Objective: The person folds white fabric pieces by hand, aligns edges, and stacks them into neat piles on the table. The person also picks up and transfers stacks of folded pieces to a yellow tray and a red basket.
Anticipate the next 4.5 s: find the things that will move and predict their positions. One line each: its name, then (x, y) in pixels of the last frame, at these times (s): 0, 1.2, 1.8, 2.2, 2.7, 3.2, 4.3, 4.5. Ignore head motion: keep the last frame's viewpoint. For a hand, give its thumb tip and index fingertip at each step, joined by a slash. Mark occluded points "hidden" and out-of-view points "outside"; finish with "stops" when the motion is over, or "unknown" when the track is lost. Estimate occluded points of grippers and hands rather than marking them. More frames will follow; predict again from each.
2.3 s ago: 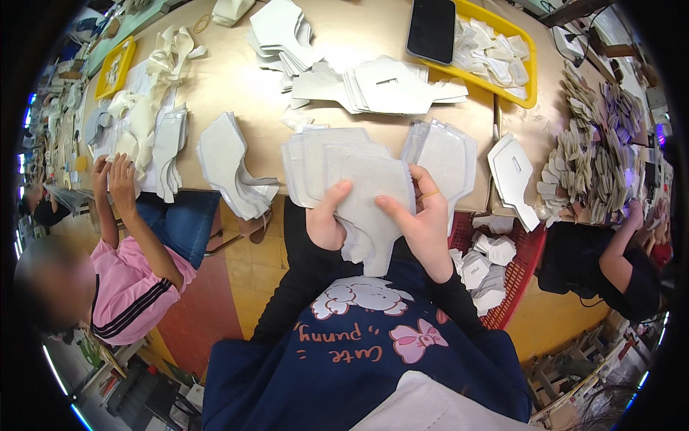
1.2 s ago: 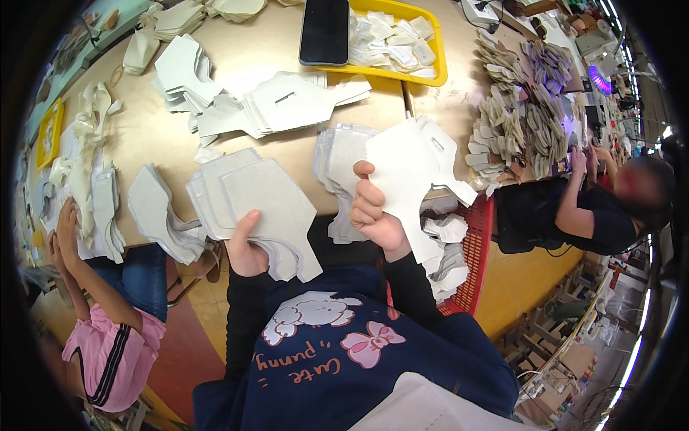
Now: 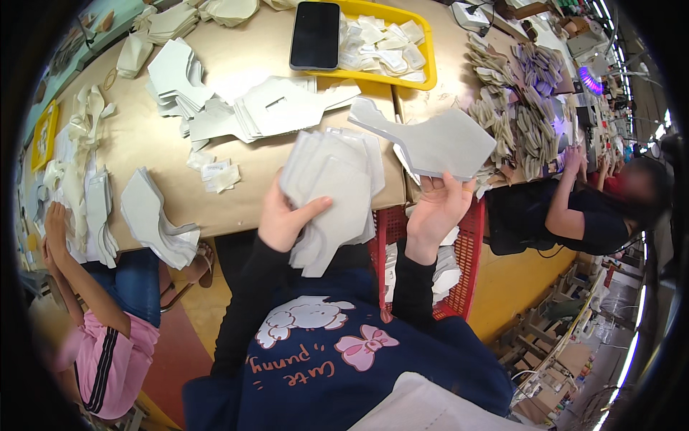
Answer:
grey fabric piece with white lining: (444, 143) (268, 182) (273, 198) (252, 205) (277, 201) (247, 228) (256, 200) (259, 197)
fanned stack of grey fabric pieces: (332, 192) (350, 161) stops
left hand: (322, 198)/(308, 165) (295, 220)/(287, 209) (281, 229)/(276, 221) (244, 225)/(240, 223) (221, 217)/(229, 211) (204, 244)/(192, 235) (216, 246)/(217, 230) (223, 244)/(219, 229)
right hand: (446, 172)/(461, 152) (307, 218)/(297, 215) (297, 231)/(292, 230) (285, 222)/(279, 216) (294, 209)/(283, 213) (278, 226)/(277, 229) (274, 206)/(267, 165) (282, 193)/(277, 160)

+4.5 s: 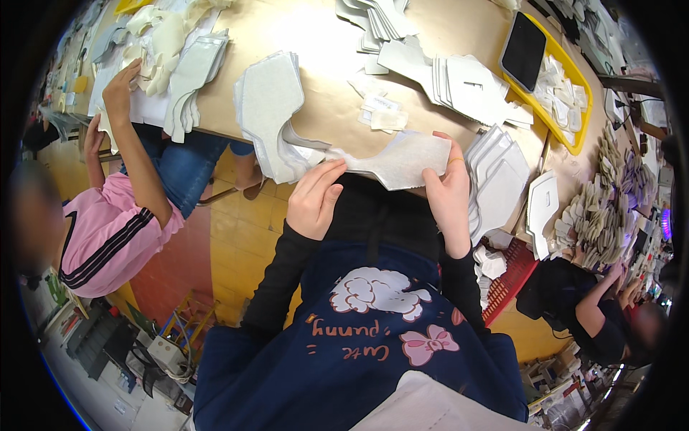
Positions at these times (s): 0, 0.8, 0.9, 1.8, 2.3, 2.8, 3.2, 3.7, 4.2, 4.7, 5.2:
grey fabric piece with white lining: (405, 159) (402, 163) (403, 165) (404, 165) (389, 167) (405, 163) (404, 162) (404, 160) (409, 160) (418, 150) (424, 149)
yellow rubber band: hidden hidden hidden hidden hidden hidden hidden hidden hidden (412, 192) (462, 239)
left hand: (342, 184)/(342, 166) (351, 188)/(355, 170) (348, 184)/(351, 164) (356, 183)/(348, 158) (349, 173)/(338, 154) (335, 174)/(343, 166) (336, 178)/(348, 166) (352, 192)/(368, 167) (377, 174)/(391, 154) (386, 176)/(394, 140) (390, 173)/(392, 132)
right hand: (427, 169)/(435, 136) (421, 177)/(430, 146) (418, 181)/(426, 149) (411, 179)/(418, 148) (385, 189)/(390, 141) (422, 176)/(431, 144) (422, 176)/(429, 148) (420, 174)/(432, 153) (421, 173)/(434, 153) (382, 188)/(396, 151) (375, 192)/(404, 149)

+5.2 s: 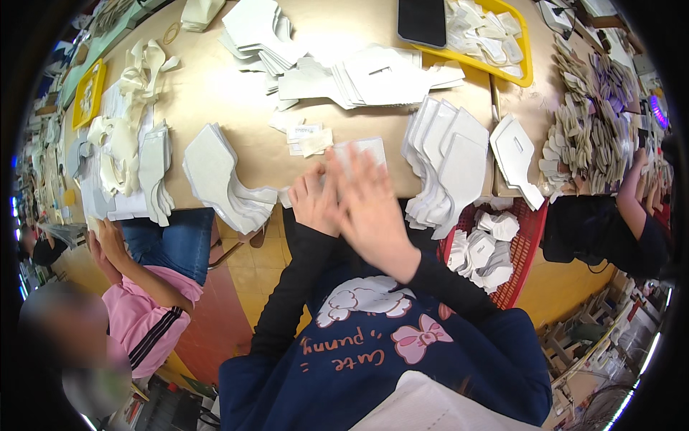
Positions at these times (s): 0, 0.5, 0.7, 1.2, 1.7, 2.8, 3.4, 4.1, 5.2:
grey fabric piece with white lining: (364, 154) (352, 164) (352, 169) (490, 215) (464, 157) hidden hidden hidden hidden
fanned stack of grey fabric pieces: (450, 159) (450, 159) (450, 159) (450, 159) (433, 156) (457, 189) (458, 203) (453, 177) (434, 153)
yellow rubber band: (411, 232) (502, 309) (516, 305) (502, 218) (489, 177) hidden hidden hidden hidden
left hand: (348, 187)/(330, 151) (338, 199)/(345, 176) (328, 198)/(341, 181) (439, 228)/(467, 238) (410, 149)/(384, 125) (465, 214)/(456, 150) (430, 183)/(450, 172) (318, 141)/(317, 116) (403, 172)/(436, 126)
right hand: (329, 214)/(338, 165) (538, 375)/(439, 382) (529, 381)/(470, 366) (487, 229)/(490, 209) (462, 167)/(481, 139) (468, 203)/(449, 166) (461, 192)/(446, 186) (479, 189)/(456, 167) (454, 183)/(490, 120)

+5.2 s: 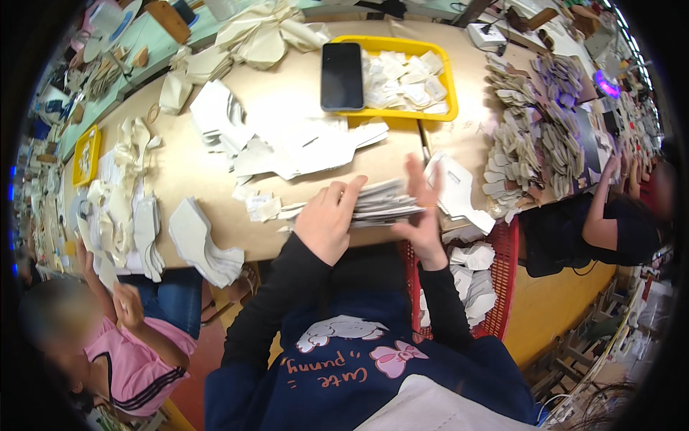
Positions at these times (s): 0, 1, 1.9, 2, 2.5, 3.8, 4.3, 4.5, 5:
fanned stack of grey fabric pieces: (368, 204) (343, 235) (211, 233) (211, 231) (222, 222) (217, 268) (241, 266) (193, 272) (254, 281)
yellow rubber band: hidden hidden hidden hidden hidden hidden hidden (207, 285) (241, 261)
left hand: (342, 225)/(362, 181) (384, 226)/(395, 197) (178, 249)/(196, 228) (176, 242)/(196, 227) (185, 215)/(200, 219) (215, 294)/(224, 260) (228, 281)/(246, 253) (191, 299)/(196, 262) (275, 309)/(241, 255)
right hand: (385, 227)/(416, 162) (416, 200)/(396, 186) (213, 230)/(219, 214) (210, 236)/(229, 200) (222, 217)/(221, 204) (235, 310)/(167, 224) (289, 343)/(233, 350) (268, 176)/(204, 153) (263, 296)/(221, 247)

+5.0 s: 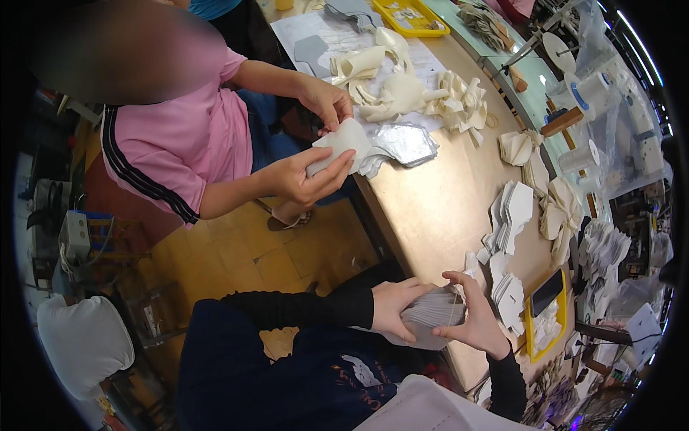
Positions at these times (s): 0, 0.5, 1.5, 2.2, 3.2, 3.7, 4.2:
fanned stack of grey fabric pieces: (433, 316) (463, 251) (458, 239) (445, 230) (527, 283) (520, 304) (524, 309)
yellow rubber band: (456, 305) hidden hidden hidden (534, 262) (539, 292) (534, 326)
left hand: (409, 339)/(438, 287) (466, 262)/(469, 212) (459, 248)/(463, 206) (445, 227)/(450, 213) (501, 299)/(502, 263) (504, 319)/(509, 299) (505, 314)/(507, 296)
right hand: (432, 333)/(452, 275) (458, 216)/(468, 198) (368, 125)/(364, 122) (453, 138)/(434, 117) (539, 308)/(559, 281) (539, 318)/(546, 313) (528, 350)/(537, 341)

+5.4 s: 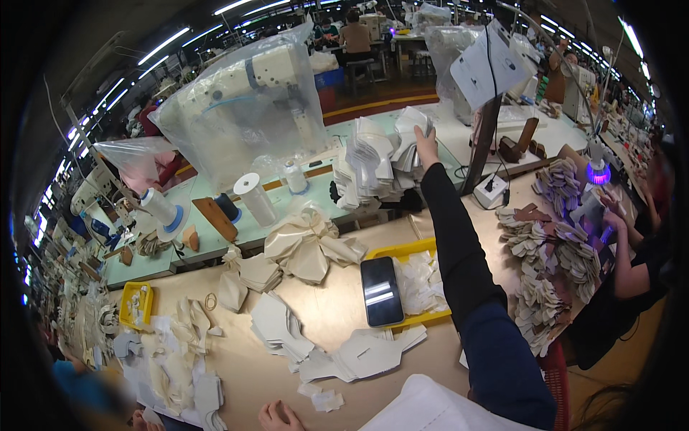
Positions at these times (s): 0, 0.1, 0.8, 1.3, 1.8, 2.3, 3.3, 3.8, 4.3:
small white labels: (326, 400) (326, 400) (326, 400) (334, 398) (326, 388) (322, 396) (333, 407) (390, 403) (441, 411)
left hand: (284, 404)/(273, 397) (284, 405)/(273, 399) (285, 405)/(277, 400) (347, 397)/(333, 388) (336, 393)/(332, 392) (329, 402)/(324, 401) (331, 399)/(325, 385) (391, 400)/(385, 381) (441, 414)/(440, 391)
right hand: (416, 125)/(433, 126) (417, 126)/(435, 128) (451, 343)/(436, 330) (435, 394)/(429, 381) (426, 391)/(425, 383) (339, 408)/(336, 401) (402, 409)/(401, 406) (478, 355)/(489, 335) (454, 406)/(448, 400)

